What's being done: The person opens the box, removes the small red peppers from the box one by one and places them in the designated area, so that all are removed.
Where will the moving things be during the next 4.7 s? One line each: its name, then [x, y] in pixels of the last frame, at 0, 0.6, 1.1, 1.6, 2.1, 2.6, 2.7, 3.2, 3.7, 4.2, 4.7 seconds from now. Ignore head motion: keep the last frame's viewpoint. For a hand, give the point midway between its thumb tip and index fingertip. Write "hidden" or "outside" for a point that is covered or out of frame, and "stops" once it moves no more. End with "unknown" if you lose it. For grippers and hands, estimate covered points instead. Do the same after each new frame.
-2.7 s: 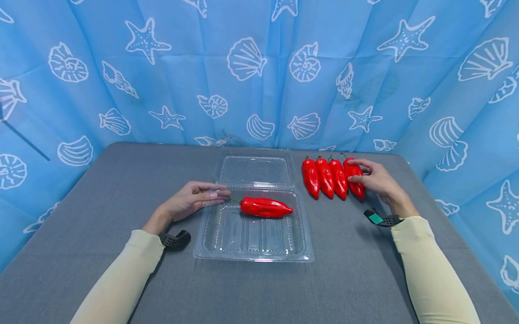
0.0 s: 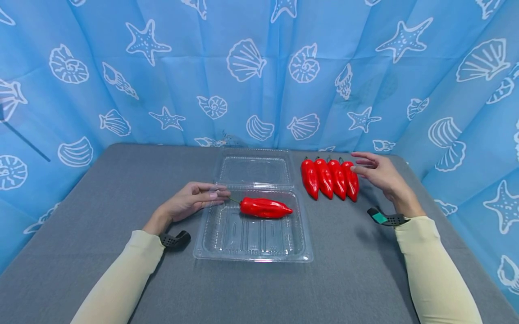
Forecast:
right hand: [357, 160] [347, 158] [333, 164] [319, 170] [307, 178] [300, 183] [298, 185] [287, 194] [273, 205] [265, 213] [264, 215]

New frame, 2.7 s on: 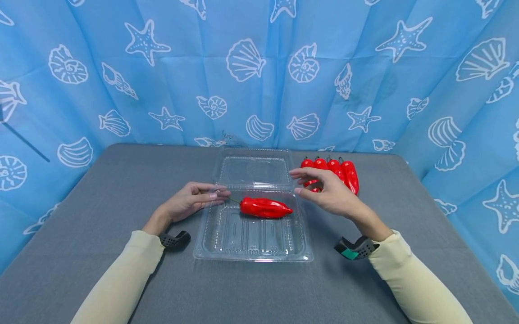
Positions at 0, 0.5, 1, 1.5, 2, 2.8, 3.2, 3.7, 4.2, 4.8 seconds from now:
small red pepper: [264, 208] [264, 208] [264, 208] [264, 208] [264, 209] [261, 225] [261, 230] [262, 223] [264, 218] [267, 212]
right hand: [297, 185] [286, 194] [273, 204] [265, 213] [264, 215] [262, 225] [262, 228] [259, 223] [261, 223] [266, 213]

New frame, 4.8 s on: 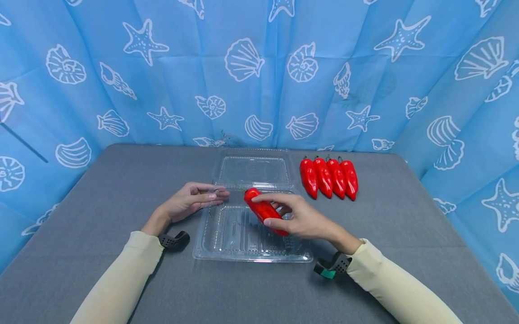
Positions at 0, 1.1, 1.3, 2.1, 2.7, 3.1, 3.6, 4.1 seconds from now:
small red pepper: [266, 212] [282, 190] [289, 184] [322, 165] [339, 163] [351, 164] [365, 169] hidden
right hand: [265, 213] [284, 191] [291, 184] [322, 160] [340, 157] [352, 156] [366, 160] unknown

